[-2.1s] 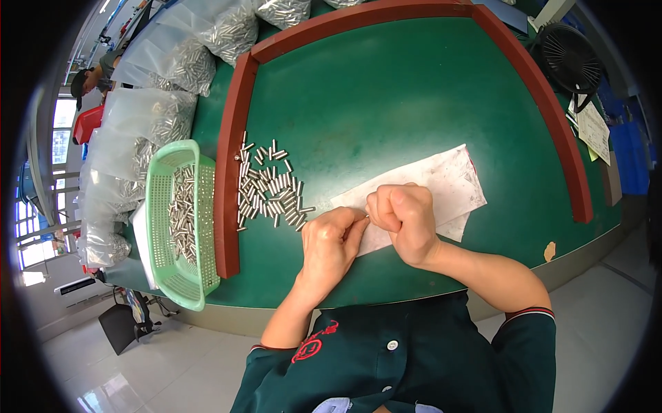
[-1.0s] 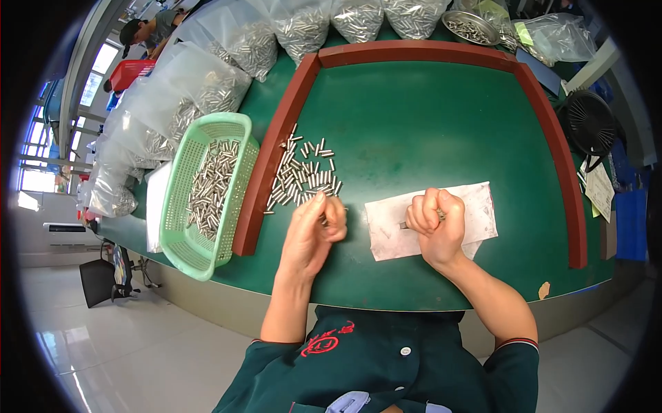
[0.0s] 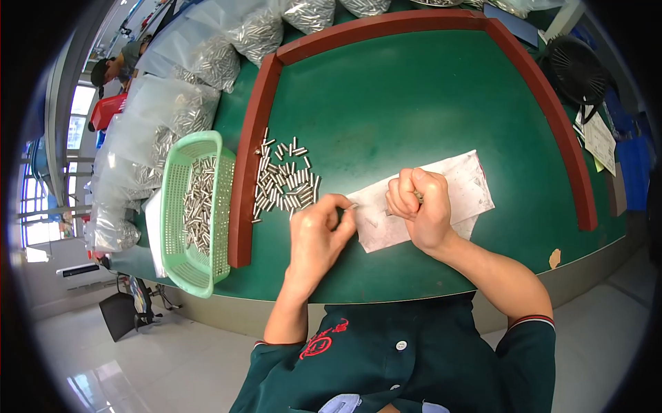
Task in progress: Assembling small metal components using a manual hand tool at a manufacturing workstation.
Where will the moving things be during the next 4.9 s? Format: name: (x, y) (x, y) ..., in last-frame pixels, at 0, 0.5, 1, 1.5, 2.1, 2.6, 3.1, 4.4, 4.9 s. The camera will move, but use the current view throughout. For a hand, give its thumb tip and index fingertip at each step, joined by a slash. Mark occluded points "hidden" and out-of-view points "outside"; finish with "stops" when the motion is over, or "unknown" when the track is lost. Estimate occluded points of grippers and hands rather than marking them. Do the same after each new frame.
small metal sleeve: (355, 206) (380, 213) (377, 215) (361, 209) hidden hidden hidden hidden hidden
small metal sleeve: hidden hidden hidden hidden (314, 217) (320, 217) (381, 213) (362, 210) hidden
left hand: (345, 213)/(341, 209) (371, 221)/(367, 217) (371, 221)/(368, 219) (353, 212)/(358, 211) (303, 199)/(309, 207) (317, 224)/(309, 224) (370, 220)/(367, 221) (353, 211)/(361, 205) (298, 193)/(312, 219)
right hand: (409, 175)/(418, 208) (420, 166)/(421, 206) (402, 192)/(408, 225) (413, 170)/(416, 209) (413, 170)/(418, 205) (415, 169)/(421, 206) unknown

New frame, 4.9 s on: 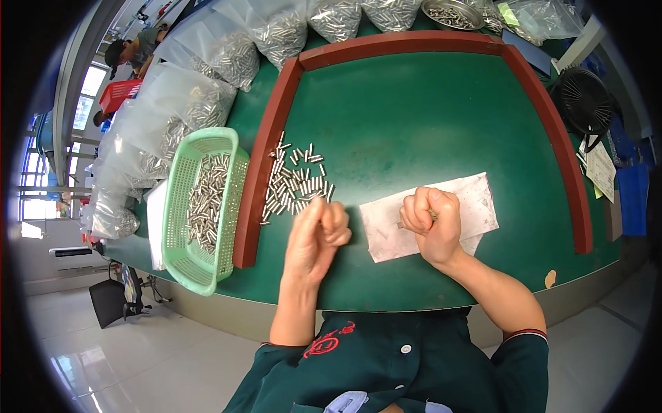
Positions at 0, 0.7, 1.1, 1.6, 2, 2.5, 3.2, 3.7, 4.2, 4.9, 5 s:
small metal sleeve: hidden (343, 213) (390, 226) (388, 227) (387, 229) (367, 217) hidden hidden hidden hidden hidden
small metal sleeve: hidden hidden hidden hidden hidden hidden (319, 220) (319, 220) (317, 221) (335, 233) (335, 234)
left hand: (316, 200)/(327, 227) (340, 219)/(334, 217) (379, 226)/(367, 229) (379, 231)/(377, 229) (381, 234)/(377, 232) (359, 219)/(364, 216) (259, 206)/(274, 206) (239, 213)/(228, 210) (317, 227)/(313, 220) (334, 235)/(330, 231) (335, 235)/(331, 231)
right hand: (425, 193)/(430, 225) (425, 195)/(430, 225) (424, 193)/(429, 225) (436, 183)/(430, 222) (418, 202)/(421, 236) (426, 190)/(428, 225) (433, 184)/(434, 219) stops

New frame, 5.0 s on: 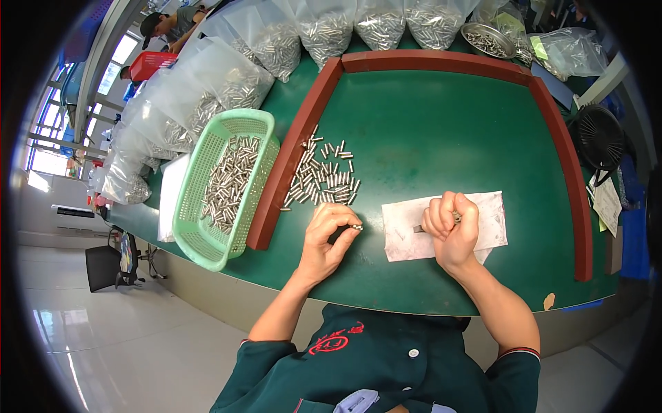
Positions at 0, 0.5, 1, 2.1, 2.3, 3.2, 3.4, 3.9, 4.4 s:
small metal sleeve: (357, 227) (386, 237) (403, 232) (401, 232) (401, 232) (401, 232) (405, 231) stops
left hand: (354, 230)/(351, 226) (381, 240)/(379, 236) (395, 238)/(392, 233) (395, 238)/(392, 232) (395, 239)/(391, 232) (395, 238)/(394, 232) (394, 235)/(393, 229) stops
right hand: (454, 193)/(450, 226) (451, 195)/(447, 226) (449, 199)/(445, 233) (450, 194)/(443, 228) (451, 192)/(444, 227) (430, 207)/(428, 236) (462, 193)/(452, 228) unknown

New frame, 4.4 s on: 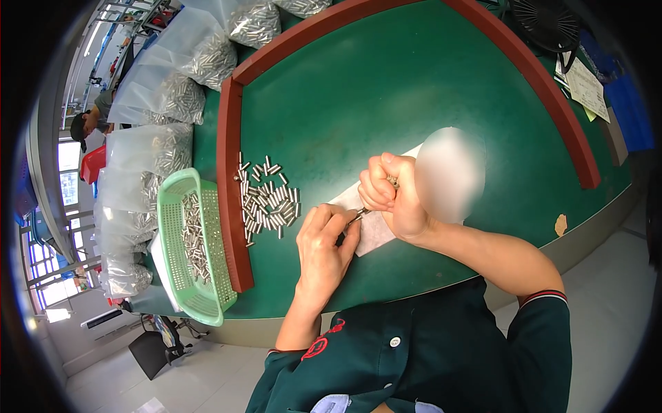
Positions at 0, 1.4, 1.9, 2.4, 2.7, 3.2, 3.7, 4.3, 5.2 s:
small metal sleeve: (358, 215) (357, 209) (359, 212) (332, 221) (314, 227) hidden hidden hidden hidden
small metal sleeve: hidden hidden hidden hidden hidden (268, 236) (279, 230) (314, 229) (325, 236)
left hand: (351, 225)/(350, 218) (348, 216)/(348, 210) (355, 216)/(352, 210) (357, 226)/(360, 217) (302, 224)/(314, 217) (230, 245)/(227, 230) (278, 241)/(268, 239) (307, 238)/(309, 228) (324, 243)/(322, 237)

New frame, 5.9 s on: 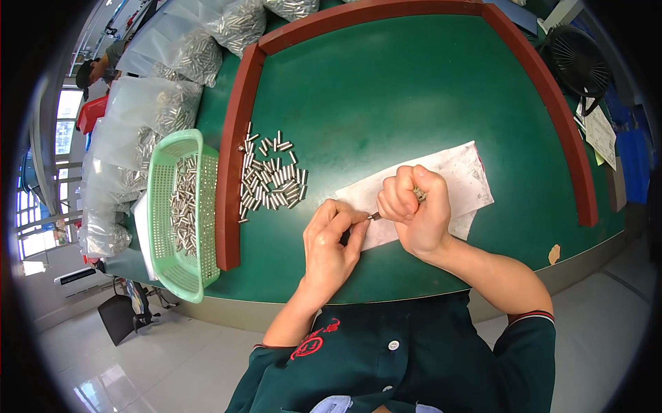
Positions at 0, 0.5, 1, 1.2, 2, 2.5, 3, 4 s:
flat metal hand tool: (398, 205) (395, 207) (386, 214) (390, 213) (392, 208) (394, 207) stops
small metal sleeve: hidden hidden hidden hidden (286, 183) (308, 201) (313, 206) (370, 220)
left hand: (359, 223)/(360, 218) (360, 223)/(359, 220) (360, 223)/(359, 219) (358, 223)/(359, 218) (283, 191)/(277, 186) (304, 206)/(307, 199) (309, 211)/(308, 203) (363, 226)/(360, 226)
right hand: (412, 166)/(412, 206) (411, 167)/(410, 210) (391, 189)/(397, 221) (398, 182)/(401, 219) (404, 173)/(410, 210) (403, 170)/(410, 209) (403, 170)/(409, 209) (411, 168)/(412, 210)

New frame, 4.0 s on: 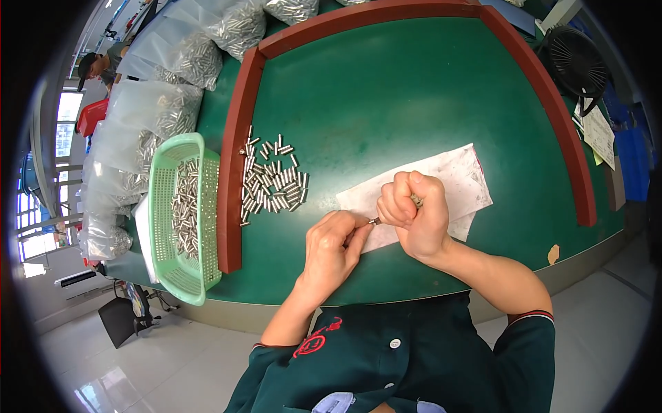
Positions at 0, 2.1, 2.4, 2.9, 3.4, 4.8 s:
small metal sleeve: hidden (319, 213) (362, 218) (359, 217) (348, 218) hidden
left hand: (364, 228)/(360, 229) (317, 223)/(313, 220) (356, 237)/(360, 230) (353, 223)/(351, 218) (342, 220)/(341, 218) (308, 204)/(300, 199)

